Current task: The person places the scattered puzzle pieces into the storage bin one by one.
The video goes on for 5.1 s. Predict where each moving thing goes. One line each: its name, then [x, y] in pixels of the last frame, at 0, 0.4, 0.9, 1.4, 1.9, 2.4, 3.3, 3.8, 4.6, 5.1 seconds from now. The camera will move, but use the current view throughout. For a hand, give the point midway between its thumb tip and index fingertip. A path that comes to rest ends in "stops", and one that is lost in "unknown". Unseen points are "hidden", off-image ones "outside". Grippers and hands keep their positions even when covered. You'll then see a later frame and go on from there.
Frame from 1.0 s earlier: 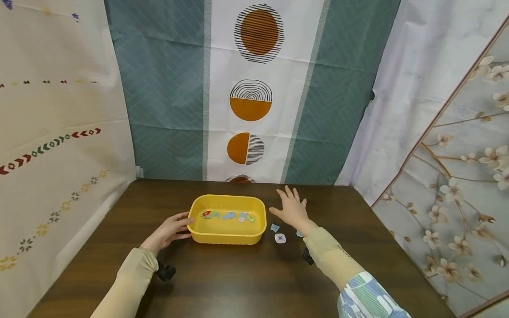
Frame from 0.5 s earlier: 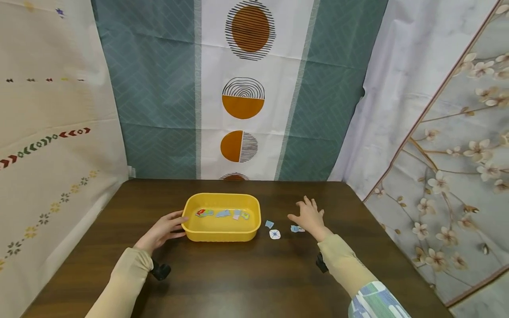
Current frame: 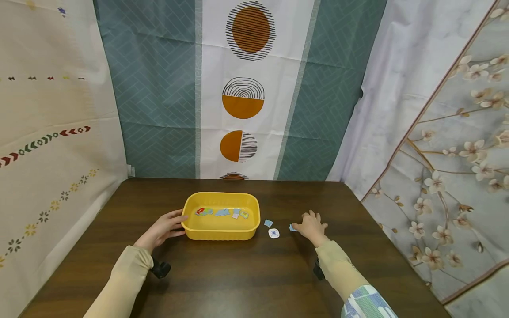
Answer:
oblong blue and white puzzle piece: [293, 228] [294, 227] [294, 227] [294, 226] [293, 221] [271, 199] [215, 208] [199, 219] hidden hidden
right hand: [294, 221] [293, 230] [294, 228] [294, 226] [291, 222] [269, 201] [213, 215] [198, 217] [195, 222] [193, 222]

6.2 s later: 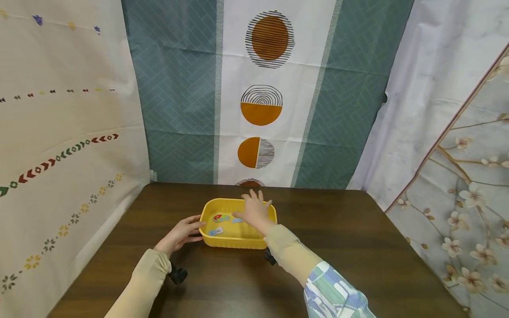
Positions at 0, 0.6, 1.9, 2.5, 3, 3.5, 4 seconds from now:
small blue square puzzle piece: [285, 232] [285, 232] [285, 231] [287, 227] [277, 210] [249, 214] [236, 222]
right hand: [235, 205] [278, 202] [285, 234] [286, 231] [276, 213] [247, 217] [234, 225]

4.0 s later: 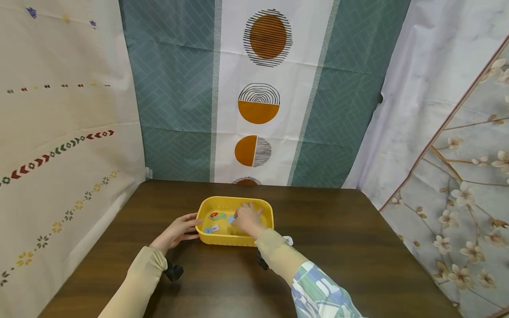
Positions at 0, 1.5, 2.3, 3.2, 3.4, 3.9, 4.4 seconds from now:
small blue square puzzle piece: [232, 220] [225, 229] stops
right hand: [230, 223] [224, 225] [241, 207] [284, 229] [283, 235] [284, 241] [284, 242]

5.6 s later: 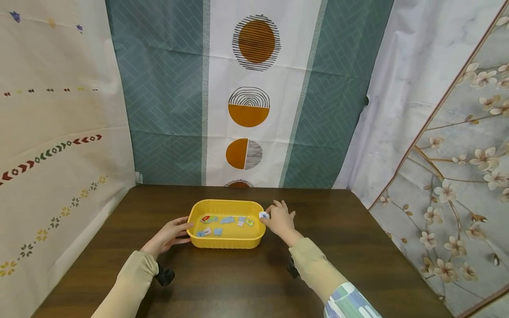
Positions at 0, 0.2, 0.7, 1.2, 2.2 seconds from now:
white puzzle piece with blue flower: [264, 216] [254, 216] [236, 223] [230, 230] [231, 232]
right hand: [261, 218] [250, 218] [233, 226] [227, 233] [228, 235]

